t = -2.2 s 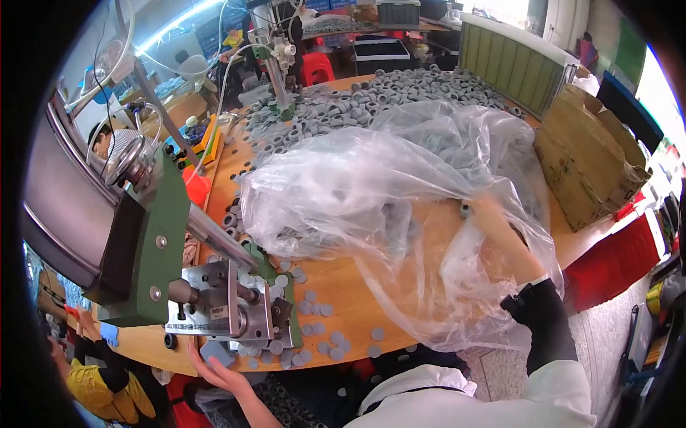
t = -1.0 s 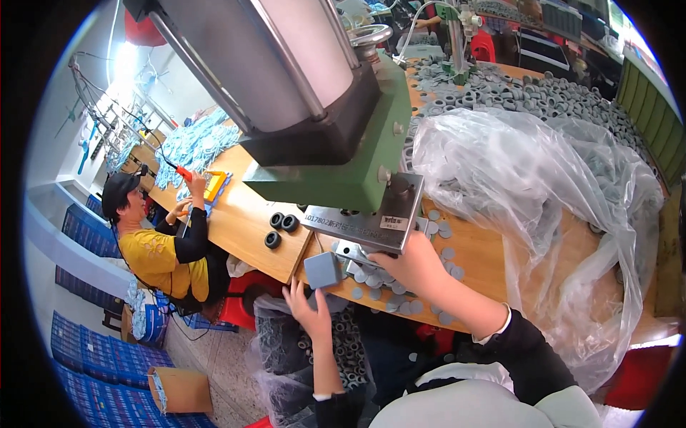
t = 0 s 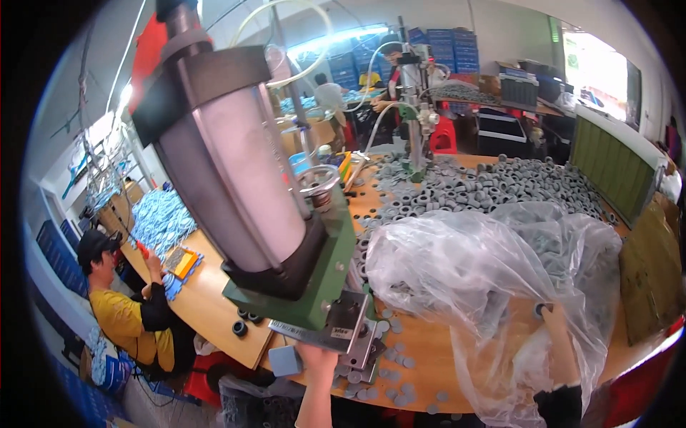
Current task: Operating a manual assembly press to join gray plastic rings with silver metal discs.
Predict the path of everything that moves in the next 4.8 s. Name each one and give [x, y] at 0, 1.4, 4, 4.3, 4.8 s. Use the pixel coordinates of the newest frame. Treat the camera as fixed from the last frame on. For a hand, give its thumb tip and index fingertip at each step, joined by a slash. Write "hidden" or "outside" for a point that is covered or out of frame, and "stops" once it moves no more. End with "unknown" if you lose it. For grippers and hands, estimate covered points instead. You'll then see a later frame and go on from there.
clear plastic bag: [498, 278] [498, 278] [544, 261] [565, 277] [573, 290]
left hand: [353, 320]/[339, 303] [319, 339]/[312, 325] [544, 365]/[550, 342] [537, 359]/[555, 326] [538, 359]/[552, 331]
right hand: [572, 319]/[572, 312] [411, 364]/[426, 328] [548, 242]/[551, 235] [636, 362]/[637, 366] [626, 383]/[623, 374]

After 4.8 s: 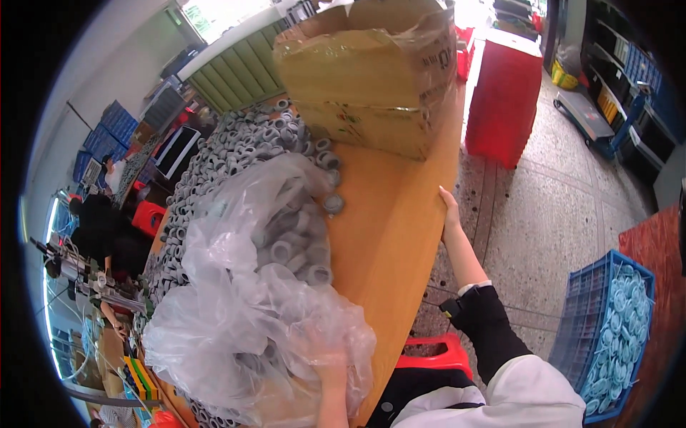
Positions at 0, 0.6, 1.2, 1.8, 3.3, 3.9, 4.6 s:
clear plastic bag: [252, 305] [256, 304] [249, 296] [240, 318] stops
gray plastic ring: hidden hidden hidden hidden hidden [352, 247] [452, 290]
left hand: [339, 331]/[308, 316] [329, 330]/[301, 315] [316, 343]/[293, 325] [404, 308]/[411, 236] [357, 254]/[375, 210] [364, 267]/[371, 235] [418, 307]/[427, 241]
right hand: [442, 188]/[428, 188] [399, 284]/[415, 271] [382, 290]/[401, 280] [393, 322]/[395, 294] [337, 224]/[335, 219] [363, 247]/[365, 240] [452, 286]/[456, 283]

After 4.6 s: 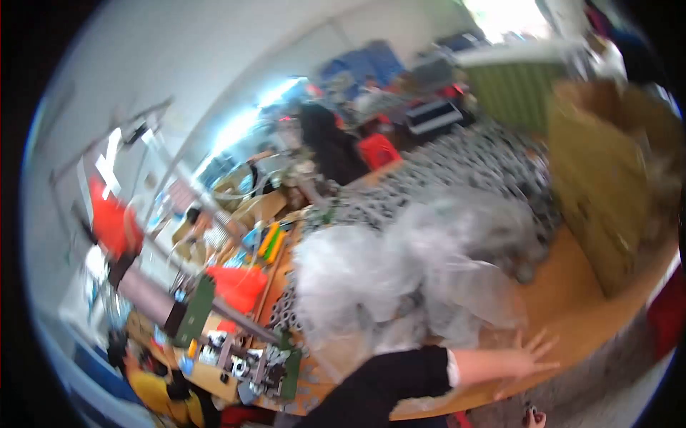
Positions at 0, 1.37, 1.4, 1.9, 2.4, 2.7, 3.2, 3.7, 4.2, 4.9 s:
gray plastic ring: hidden [251, 403] [253, 410] outside hidden hidden hidden hidden hidden hidden
gray plastic ring: [532, 414] [315, 377] [313, 378] [283, 355] [285, 370] [277, 371] [262, 373] hidden hidden hidden
gray plastic ring: hidden hidden hidden [301, 340] [301, 340] [312, 337] [241, 369] hidden hidden [234, 404]
gray plastic ring: hidden hidden hidden hidden hidden hidden hidden [280, 349] [348, 336] [277, 375]
left hand: [496, 403]/[558, 363] [258, 394]/[245, 393] [258, 402]/[246, 403] outside [260, 392]/[257, 384] [250, 395]/[239, 388] [255, 365]/[243, 362] [254, 420]/[238, 418] [252, 396]/[242, 388] [255, 403]/[243, 402]
right hand: [535, 411]/[538, 413] [264, 385]/[263, 367] [264, 386]/[263, 368] [251, 375]/[248, 361] [325, 353]/[325, 338] [332, 343]/[328, 329] [273, 378]/[272, 358] [249, 380]/[249, 371] [355, 345]/[350, 329] [256, 386]/[253, 365]

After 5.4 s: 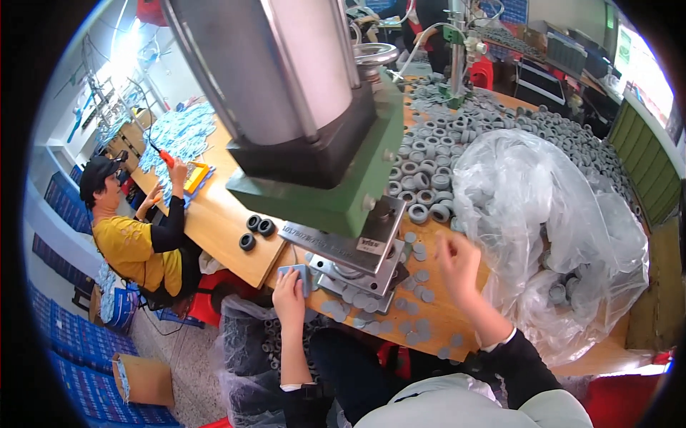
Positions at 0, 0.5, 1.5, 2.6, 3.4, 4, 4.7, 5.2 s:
gray plastic ring: [458, 224] [459, 233] [351, 274] [287, 317] hidden hidden hidden hidden
gray plastic ring: hidden hidden hidden hidden [575, 284] [513, 294] hidden hidden
left hand: [299, 284]/[296, 273] [351, 279]/[328, 258] [302, 282]/[294, 268] [300, 311]/[271, 307] [311, 301]/[304, 294] [366, 256]/[337, 235] [282, 325]/[253, 323] [292, 275]/[285, 266]
right hand: [430, 242]/[434, 241] [456, 244]/[463, 231] [421, 250]/[428, 234] [367, 283]/[375, 256] [563, 296]/[571, 285] [513, 312]/[514, 292] [353, 277]/[355, 259] [534, 288]/[555, 269]

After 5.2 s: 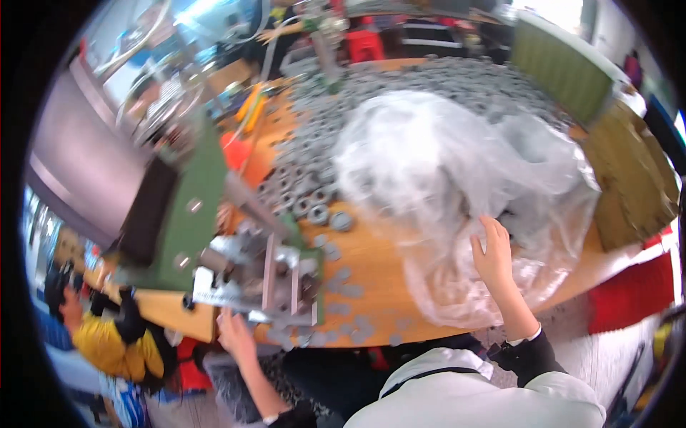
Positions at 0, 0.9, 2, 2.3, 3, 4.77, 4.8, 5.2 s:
gray plastic ring: hidden [508, 239] [508, 239] [505, 232] [281, 295] [261, 290] [260, 292] hidden
gray plastic ring: hidden hidden hidden hidden hidden [512, 229] [510, 231] [287, 289]
left hand: [237, 318]/[229, 312] [246, 330]/[227, 334] [255, 321]/[233, 309] [263, 286]/[246, 281] [248, 335]/[232, 326] [273, 268]/[252, 266] [274, 274]/[252, 275] [240, 352]/[225, 353]
right hand: [465, 243]/[481, 215] [414, 287]/[417, 248] [515, 216]/[522, 204] [514, 225]/[516, 212] [284, 312]/[283, 279] [504, 237]/[508, 224] [503, 239]/[504, 227] [294, 310]/[290, 270]

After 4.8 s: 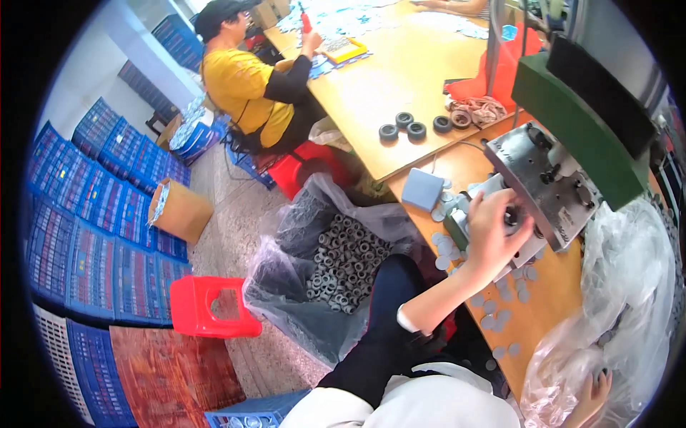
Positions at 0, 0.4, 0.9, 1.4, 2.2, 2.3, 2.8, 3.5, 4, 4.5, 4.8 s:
gray plastic ring: [599, 379] [523, 239] hidden hidden hidden hidden hidden hidden hidden hidden hidden
gray plastic ring: hidden hidden hidden hidden [518, 238] [502, 225] hidden hidden hidden hidden hidden
gray plastic ring: hidden hidden hidden hidden hidden hidden hidden [601, 364] [527, 252] hidden hidden
left hand: [529, 218]/[518, 198] [393, 216]/[380, 202] [424, 194]/[426, 181] [492, 200]/[483, 176] [396, 212]/[382, 196] [418, 200]/[410, 182] [419, 191]/[418, 175] [492, 207]/[482, 191] [398, 225]/[378, 210] [438, 202]/[436, 181] [425, 194]/[425, 177]
right hand: [593, 377]/[601, 372] [509, 257]/[539, 232] [558, 300]/[581, 286] [597, 371]/[607, 372] [505, 249]/[534, 222] [496, 233]/[520, 212] [583, 336]/[591, 331] [596, 357]/[611, 355] [518, 272]/[541, 247] [496, 230]/[516, 218] [578, 331]/[585, 326]

